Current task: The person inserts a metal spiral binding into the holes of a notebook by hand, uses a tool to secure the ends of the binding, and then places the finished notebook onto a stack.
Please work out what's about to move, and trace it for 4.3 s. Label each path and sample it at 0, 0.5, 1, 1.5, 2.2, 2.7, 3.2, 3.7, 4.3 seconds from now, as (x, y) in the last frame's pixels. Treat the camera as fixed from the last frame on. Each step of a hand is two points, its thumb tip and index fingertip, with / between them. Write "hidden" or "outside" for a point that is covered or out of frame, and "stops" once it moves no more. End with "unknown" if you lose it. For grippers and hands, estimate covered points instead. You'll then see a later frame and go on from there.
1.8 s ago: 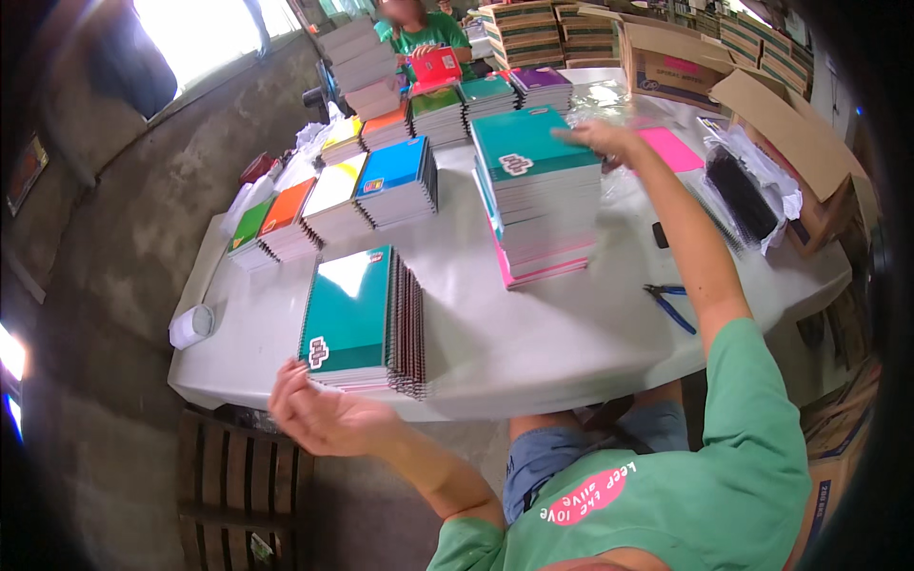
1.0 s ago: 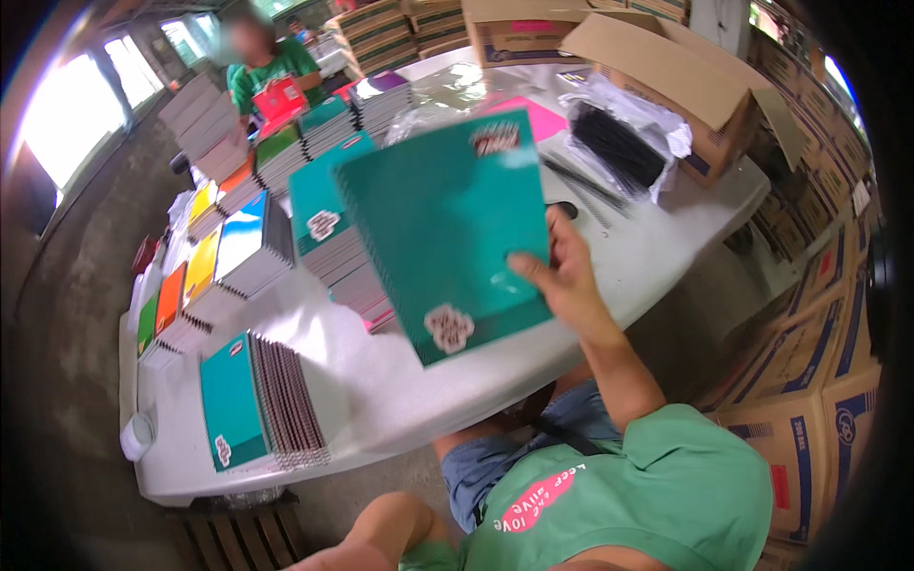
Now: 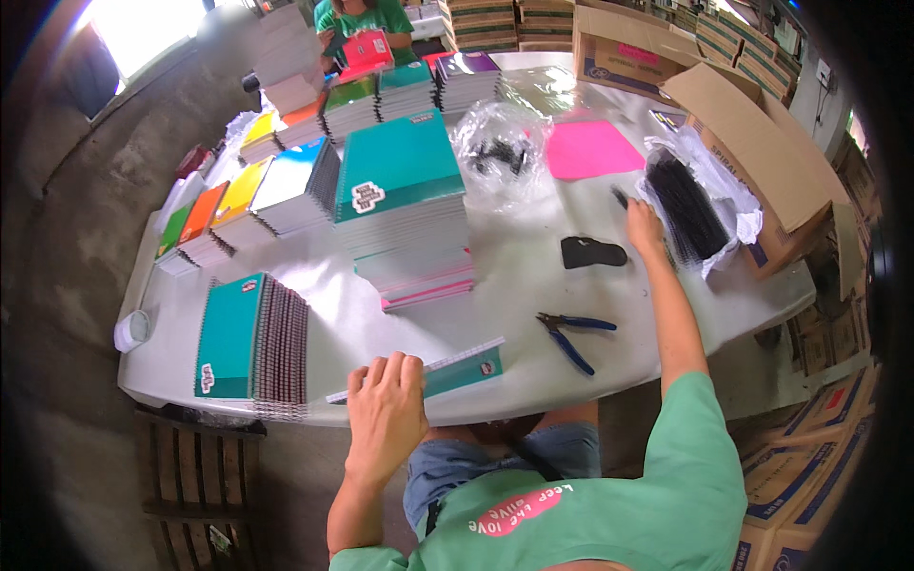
teal notebook: (433, 375) (434, 387) (430, 386) (426, 382) (419, 371) (420, 365) (416, 367) (431, 377) (430, 380)
black spiral coil: hidden hidden (640, 226) (535, 319) (535, 337) (536, 339) (536, 354) (553, 405) (537, 393)
black rubber pad: (591, 253) (591, 253) (591, 253) (591, 253) (591, 253) (591, 253) (591, 253) (581, 246) (532, 356)
left hand: (429, 379)/(413, 376) (448, 384)/(420, 375) (447, 384)/(438, 358) (447, 374)/(439, 362) (507, 357)/(430, 351) (503, 354)/(439, 347) (481, 362)/(427, 346) (487, 388)/(455, 359) (487, 390)/(450, 369)
right hand: (628, 211)/(631, 198) (652, 182)/(646, 173) (626, 199)/(616, 190) (547, 320)/(518, 300) (524, 349)/(515, 336) (521, 349)/(506, 341) (510, 361)/(504, 330) (602, 264)/(586, 245) (524, 381)/(494, 372)

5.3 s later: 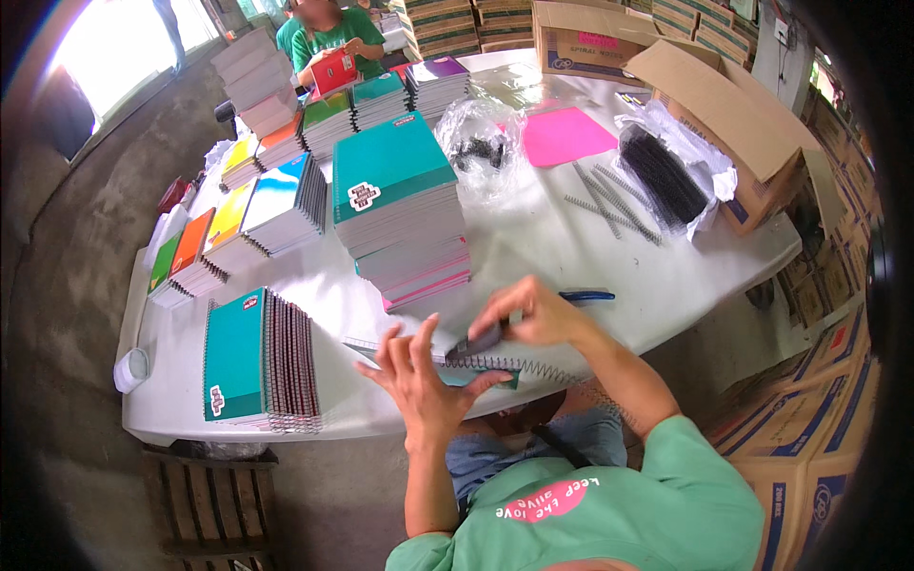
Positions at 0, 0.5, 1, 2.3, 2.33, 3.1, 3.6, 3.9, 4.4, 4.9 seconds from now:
teal notebook: (440, 367) (471, 366) (473, 370) (494, 362) (499, 364) (490, 375) (476, 306) (478, 314) (482, 312) (465, 332)
black spiral coil: (536, 368) (548, 355) (525, 357) (520, 343) (520, 345) (485, 362) (481, 300) (497, 309) (503, 296) (461, 297)
black rubber pad: (478, 341) (537, 325) (522, 335) (446, 310) (450, 304) (494, 263) (573, 235) stops
blue-handled pliers: (583, 297) (583, 297) (583, 297) (583, 297) (583, 297) (583, 297) (566, 315) (538, 376) (516, 396) (565, 330)
left hand: (503, 377)/(437, 328) (493, 362)/(424, 351) (486, 367)/(416, 349) (476, 360)/(393, 331) (474, 361)/(396, 332) (391, 352)/(390, 342) (435, 355)/(420, 341) (471, 357)/(451, 339) (463, 372)/(466, 341) (376, 377)/(327, 370)
right hand: (502, 338)/(478, 330) (519, 326)/(508, 322) (503, 337)/(470, 337) (476, 306)/(448, 295) (476, 313)/(446, 303) (509, 260)/(488, 250) (558, 335)/(557, 300) (527, 395)/(523, 349) (510, 410)/(500, 370) (563, 352)/(561, 315)

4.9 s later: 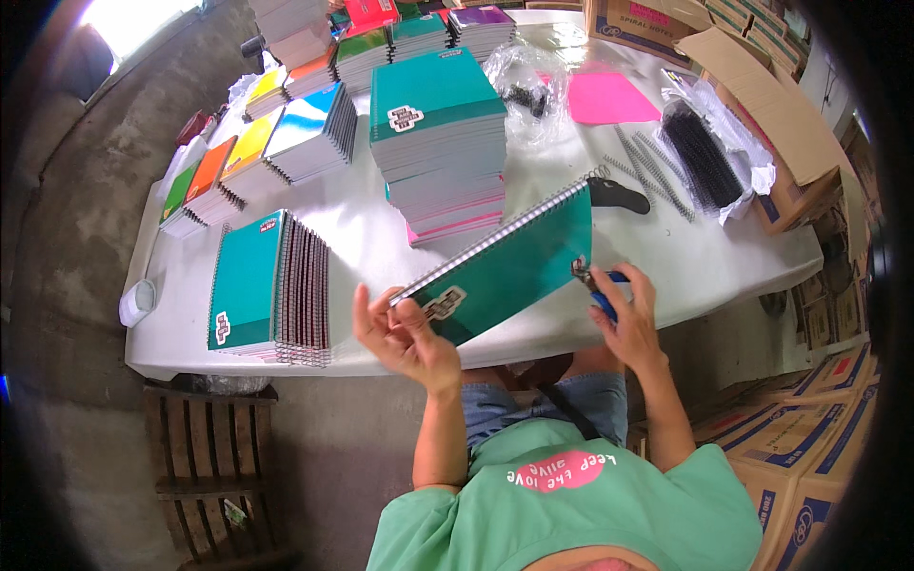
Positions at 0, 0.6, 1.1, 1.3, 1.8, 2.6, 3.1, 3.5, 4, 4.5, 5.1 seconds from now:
teal notebook: (503, 268) (471, 344) (405, 394) (229, 261) (259, 286) (255, 279) (246, 280) stops
teal notebook: (433, 93) (433, 93) (433, 93) (433, 93) (433, 93) (433, 93) (452, 93) (507, 59) (464, 272) (464, 298) (464, 291)
black spiral coil: (500, 234) (511, 300) (438, 302) (339, 242) (330, 267) (311, 278) (276, 285) (276, 285) hidden hidden hidden
black spiral coil: hidden hidden hidden hidden hidden hidden hidden hidden hidden (637, 162) (577, 280)
blue-handled pliers: (597, 287) (630, 250) stops
left hand: (404, 305)/(351, 293) (400, 360)/(355, 371) (327, 412)/(298, 382) (206, 467)/(185, 451) (209, 343)/(211, 323) (206, 340)/(216, 317) outside unknown
right hand: (591, 309)/(595, 270) (596, 277)/(588, 237) (446, 343)/(397, 277) (239, 189)/(263, 128) (292, 197)/(306, 161) (290, 205)/(289, 192) (476, 88)/(504, 104) (543, 69)/(549, 52) (578, 247)/(571, 223) (632, 134)/(635, 128) (568, 288)/(572, 242)

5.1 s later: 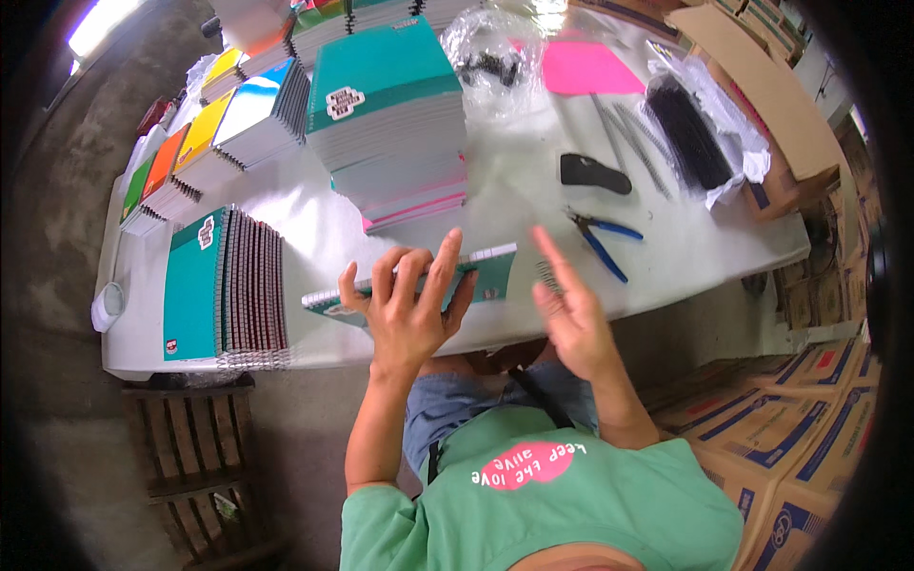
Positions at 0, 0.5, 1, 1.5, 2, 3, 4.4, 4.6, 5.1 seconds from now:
teal notebook: (421, 285) (416, 287) (419, 287) (420, 284) (422, 292) (415, 300) (496, 294) (504, 294) (492, 303)
black spiral coil: (548, 277) (554, 245) (552, 254) (556, 263) (563, 304) (553, 294) (525, 287) (505, 282) (479, 284)
black rubber pad: (593, 173) (593, 173) (593, 173) (593, 173) (590, 173) (503, 243) (460, 224) (448, 229) (453, 223)
left hand: (466, 271)/(455, 235) (459, 280)/(458, 245) (463, 278)/(463, 243) (461, 279)/(441, 247) (461, 301)/(441, 280) (493, 304)/(428, 264) (480, 295)/(403, 260) (476, 295)/(380, 260) (453, 286)/(374, 256)
right hand: (537, 288)/(543, 232) (541, 253)/(526, 230) (530, 269)/(519, 250) (536, 265)/(521, 237) (615, 191)/(600, 168) (526, 243)/(501, 232) (490, 224)/(464, 216) (488, 244)/(455, 239) (500, 216)/(467, 206)

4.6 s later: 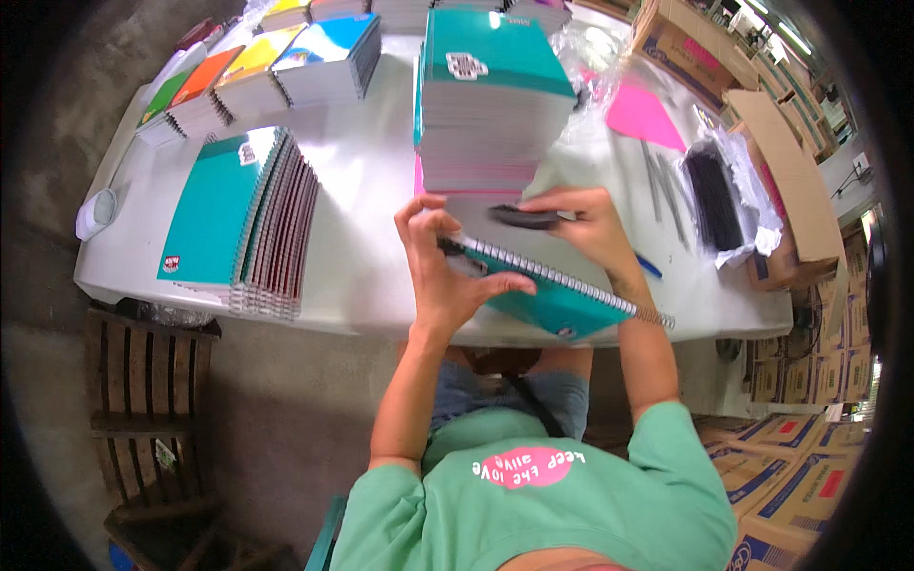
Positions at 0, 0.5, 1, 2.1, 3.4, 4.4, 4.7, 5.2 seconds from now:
teal notebook: (547, 293) (534, 298) (531, 227) (514, 235) (236, 205) (224, 201) (231, 200) (220, 194)
black spiral coil: (564, 280) (541, 275) (537, 219) (528, 219) (182, 206) (175, 203) (183, 199) (163, 197)
black rubber pad: (526, 217) (516, 215) (631, 205) stops
blue-handled pliers: (647, 266) (647, 266) (613, 265) (519, 327) (593, 284) stops
left hand: (528, 286)/(449, 227) (514, 272)/(441, 222) (481, 257)/(468, 237) (486, 273)/(480, 251) (146, 277)/(170, 243) (147, 294)/(172, 242) (149, 289)/(173, 241) (129, 367)/(117, 308)
right hand: (553, 242)/(531, 227) (557, 222)/(533, 204) (605, 277)/(621, 243) (525, 340)/(509, 304) (278, 116)/(278, 113) (271, 169)/(315, 128) unknown

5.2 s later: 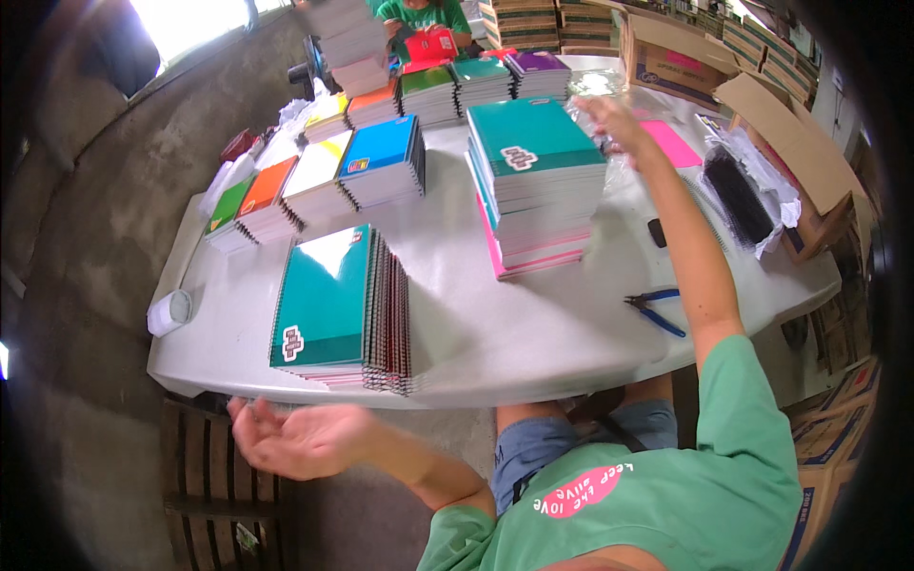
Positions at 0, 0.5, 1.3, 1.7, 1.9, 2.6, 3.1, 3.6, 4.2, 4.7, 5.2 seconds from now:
teal notebook: (533, 137) (532, 135) (591, 242) (570, 312) (550, 334) (566, 315) (560, 316) (559, 316) (563, 325) (558, 324) (552, 320)
black spiral coil: hidden hidden hidden hidden hidden (652, 265) (643, 293) (645, 299) (671, 311) (660, 304) (646, 315)
black rubber pad: (657, 233) (657, 233) (657, 233) (657, 233) (657, 233) (657, 233) (657, 233) (657, 233) (646, 224) (643, 284) (622, 314)
left hand: (261, 444)/(242, 396) (523, 181)/(483, 161) (530, 219)/(502, 194) (560, 311)/(573, 297) (559, 328)/(574, 318) (585, 310)/(590, 282) (589, 311)/(589, 276) (584, 314)/(569, 285) (597, 326)/(567, 307) (606, 320)/(563, 315) (614, 321)/(563, 288)
right hand: (566, 101)/(576, 104) (543, 133)/(551, 132) (599, 291)/(616, 266) (643, 168)/(646, 156) (639, 179)/(645, 160) (650, 269)/(639, 251) (641, 302)/(625, 291) (650, 297)/(634, 291) (660, 251)/(649, 234) (629, 290)/(614, 285) (619, 288)/(603, 283)

